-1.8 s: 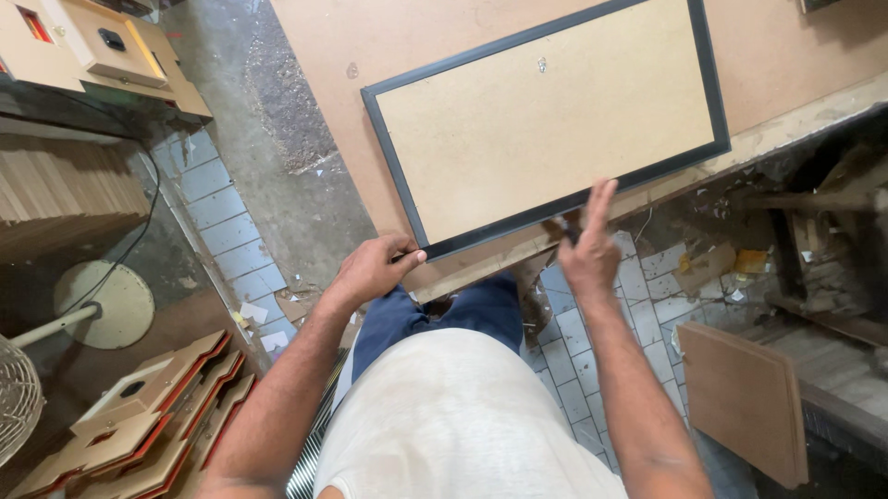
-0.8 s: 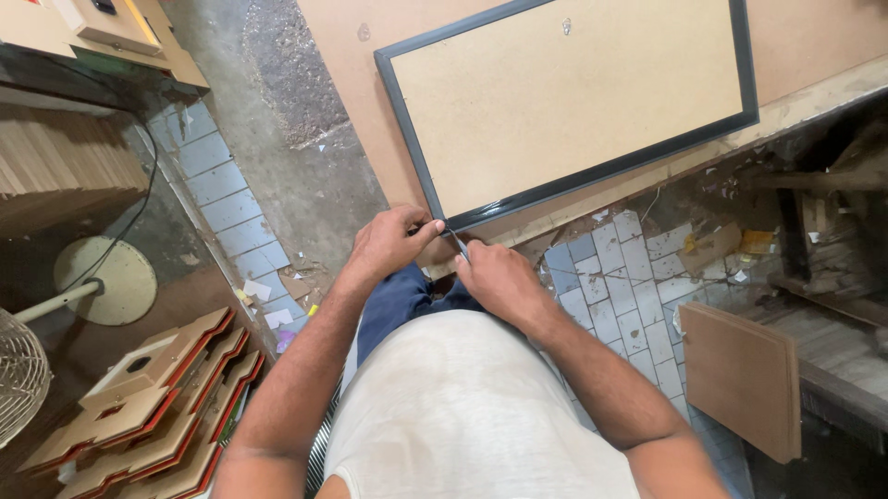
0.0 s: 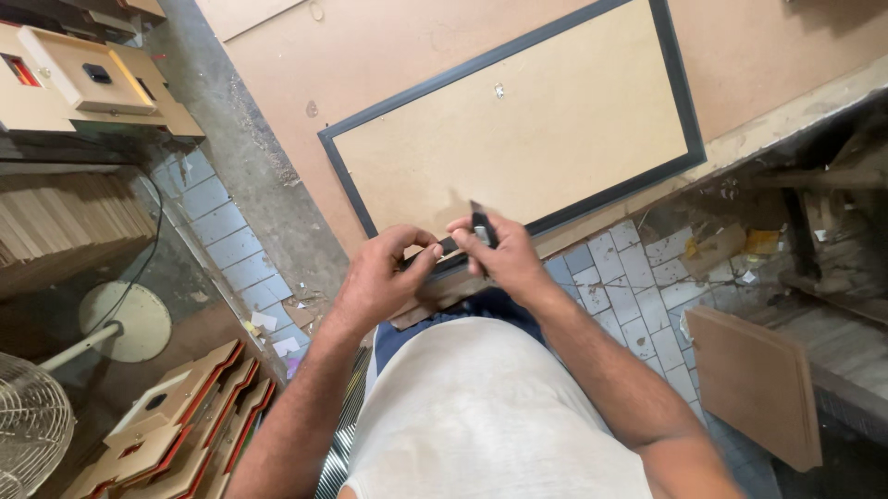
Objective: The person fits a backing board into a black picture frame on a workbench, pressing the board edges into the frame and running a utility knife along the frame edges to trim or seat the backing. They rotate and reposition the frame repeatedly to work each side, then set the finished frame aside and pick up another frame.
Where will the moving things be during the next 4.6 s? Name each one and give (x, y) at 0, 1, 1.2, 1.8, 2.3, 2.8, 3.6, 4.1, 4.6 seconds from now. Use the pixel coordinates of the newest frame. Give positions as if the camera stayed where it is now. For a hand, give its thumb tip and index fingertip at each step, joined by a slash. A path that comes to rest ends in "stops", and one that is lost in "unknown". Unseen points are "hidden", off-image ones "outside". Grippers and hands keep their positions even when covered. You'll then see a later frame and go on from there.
black utility knife: (483, 227) outside outside outside outside (576, 6) (541, 16) (537, 17) (313, 121)
roll of black tape: (408, 261) (365, 115) (362, 101) (362, 88) hidden hidden (285, 132) (286, 134) (284, 150)
left hand: (438, 251)/(429, 243) (395, 108)/(378, 114) (395, 95)/(377, 104) (398, 81)/(378, 90) (393, 75)/(376, 83) (395, 79)/(377, 85) (311, 125)/(303, 138) (314, 126)/(309, 142) (315, 124)/(308, 132)
right hand: (456, 232)/(450, 230) outside outside outside outside (545, 9)/(574, 20) (500, 24)/(529, 34) (494, 18)/(526, 29) (293, 103)/(313, 100)

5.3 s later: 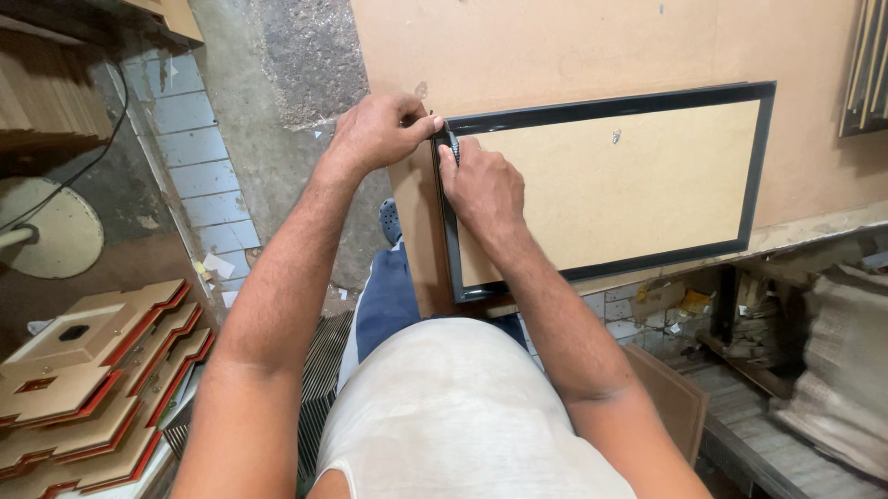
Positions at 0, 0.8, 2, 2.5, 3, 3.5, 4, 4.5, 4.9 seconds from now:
black utility knife: (452, 147) (487, 101) (470, 64) (464, 49) (472, 249) (483, 251) (490, 251) (597, 226) (725, 227)
roll of black tape: (405, 122) (413, 195) (464, 311) (457, 310) (452, 307) (452, 312) (449, 318) (402, 324) (438, 293)
left hand: (451, 118)/(429, 122) (432, 177)/(422, 170) (467, 292)/(460, 291) (460, 288)/(459, 288) (454, 286)/(452, 285) (454, 292)/(452, 290) (454, 297)/(450, 294) (429, 312)/(392, 300) (476, 299)/(456, 271)
right hand: (439, 143)/(460, 156) (441, 116)/(469, 123) (429, 116)/(440, 100) (426, 116)/(447, 85) (456, 284)/(465, 271) (489, 295)/(492, 279) (501, 296)/(501, 278) (569, 262)/(591, 245) (723, 255)/(758, 224)

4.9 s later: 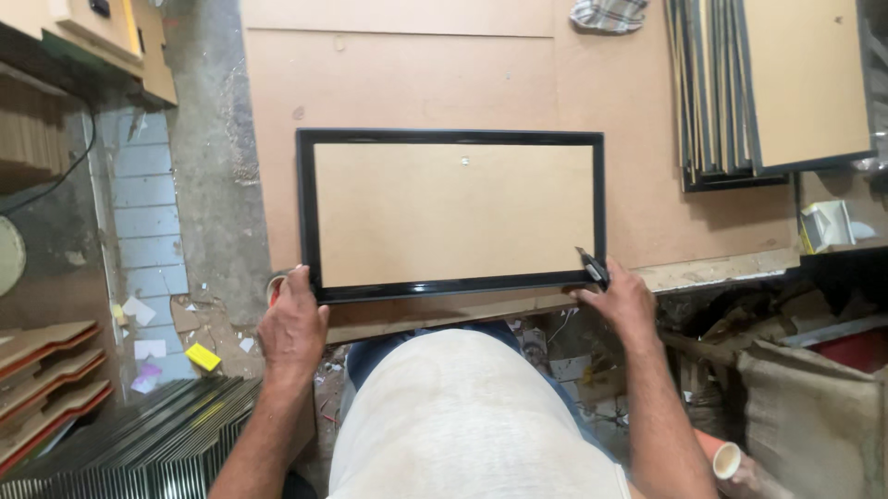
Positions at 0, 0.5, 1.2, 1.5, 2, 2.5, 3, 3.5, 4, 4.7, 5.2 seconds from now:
black picture frame with tan backing board: (802, 72) (802, 72) (802, 72) (802, 72) (802, 72) (802, 72) (868, 50) outside (716, 86) (457, 195) (450, 198)
black utility knife: (594, 270) (588, 273) (600, 263) (599, 265) (597, 253) (625, 223) (613, 218) stops
roll of black tape: (280, 290) (305, 303) (308, 309) (304, 306) (310, 302) (385, 363) (388, 374) (391, 385) (341, 268) (282, 258) (294, 278)
left hand: (327, 305)/(300, 267) (340, 305)/(296, 281) (339, 292)/(293, 286) (336, 291)/(291, 285) (347, 289)/(296, 278) (395, 322)/(370, 346) (448, 337)/(429, 351) (388, 361)/(370, 360) (302, 253)/(306, 248) (326, 251)/(268, 234) (325, 300)/(298, 261)
right hand: (577, 285)/(605, 257) (598, 273)/(611, 255) (601, 248)/(609, 250) (601, 247)/(603, 251) (597, 248)/(610, 247) (657, 227)/(668, 200) (784, 163)/(779, 165) (885, 72)/(876, 66) outside/(849, 166) (592, 226)/(613, 220) (602, 261)/(610, 243)

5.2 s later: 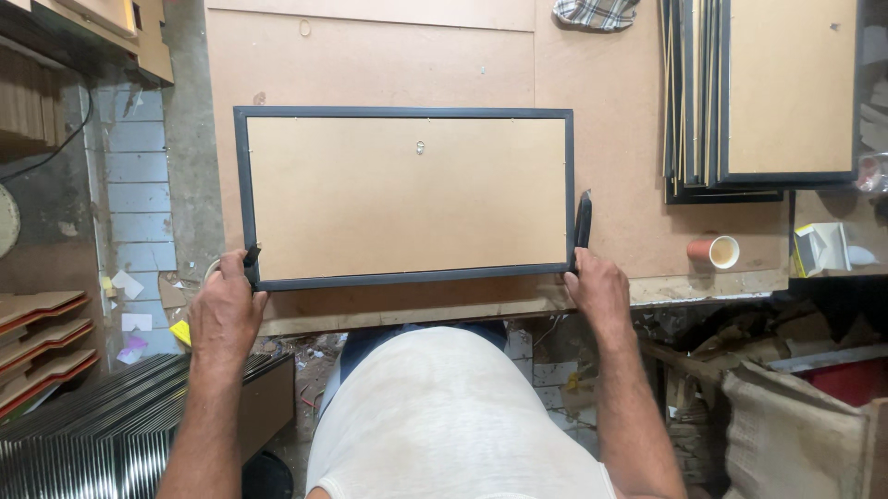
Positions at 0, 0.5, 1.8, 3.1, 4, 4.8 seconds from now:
black picture frame with tan backing board: (407, 197) (410, 199) (408, 220) stops
roll of black tape: (233, 269) (231, 276) (158, 320) (568, 315) (555, 309) (553, 308)
left hand: (267, 293)/(237, 251) (267, 253)/(229, 252) (184, 288)/(152, 299) (584, 296)/(565, 289) (563, 285)/(562, 290) (560, 285)/(560, 293)
right hand: (564, 272)/(574, 254) (570, 215)/(551, 225) (589, 236)/(587, 236) (614, 148)/(621, 148) (556, 132)/(565, 127) (556, 278)/(582, 283)

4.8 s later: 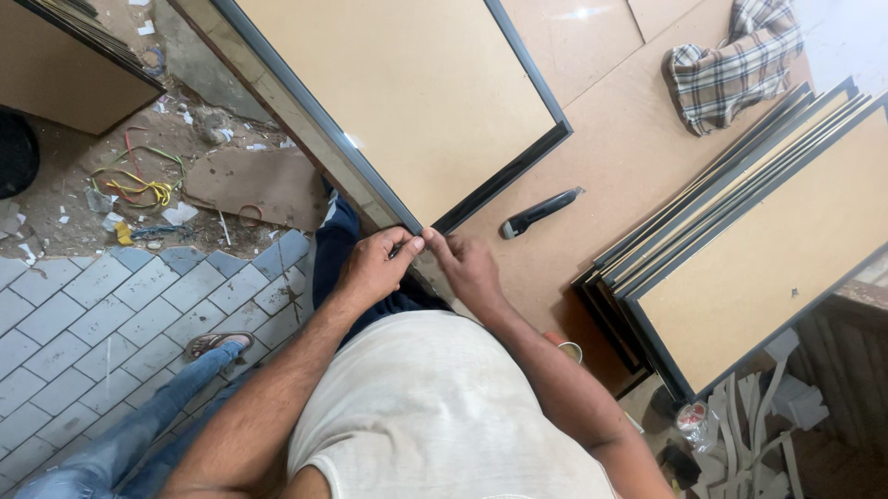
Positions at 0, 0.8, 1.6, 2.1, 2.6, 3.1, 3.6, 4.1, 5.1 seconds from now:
black utility knife: (540, 212) (439, 245) (457, 227) (464, 245) (427, 307) (417, 267) (416, 264) (318, 214) (272, 145)
roll of black tape: (394, 252) (391, 252) (392, 250) (387, 216) (239, 46) outside outside outside outside
left hand: (421, 240)/(414, 250) (419, 234)/(402, 249) (416, 242)/(406, 250) (410, 223)/(397, 224) (258, 76)/(264, 82) outside outside outside outside
right hand: (424, 224)/(439, 258) (423, 264)/(445, 256) (421, 233)/(448, 245) (440, 227)/(442, 225) (425, 265)/(423, 270) (422, 230)/(426, 241) (422, 229)/(429, 250) (339, 187)/(405, 208) (258, 105)/(326, 103)

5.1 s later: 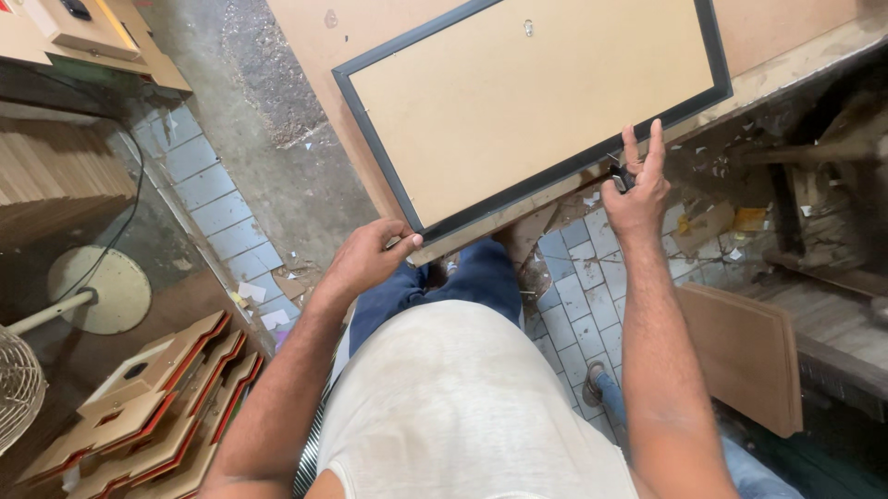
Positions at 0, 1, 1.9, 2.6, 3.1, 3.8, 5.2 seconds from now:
black utility knife: (623, 177) (455, 251) (452, 214) (585, 89) outside outside outside
roll of black tape: (393, 243) (394, 245) (390, 246) (518, 106) (395, 39) (404, 14) (300, 76)
left hand: (420, 239)/(411, 240) (421, 239)/(410, 242) (416, 237)/(408, 237) (553, 97)/(539, 96) (432, 29)/(409, 43) (428, 12)/(413, 20) (331, 65)/(329, 81)
right hand: (612, 171)/(662, 106) (434, 265)/(451, 256) (425, 229)/(457, 211) (550, 91)/(551, 103) outside outside outside

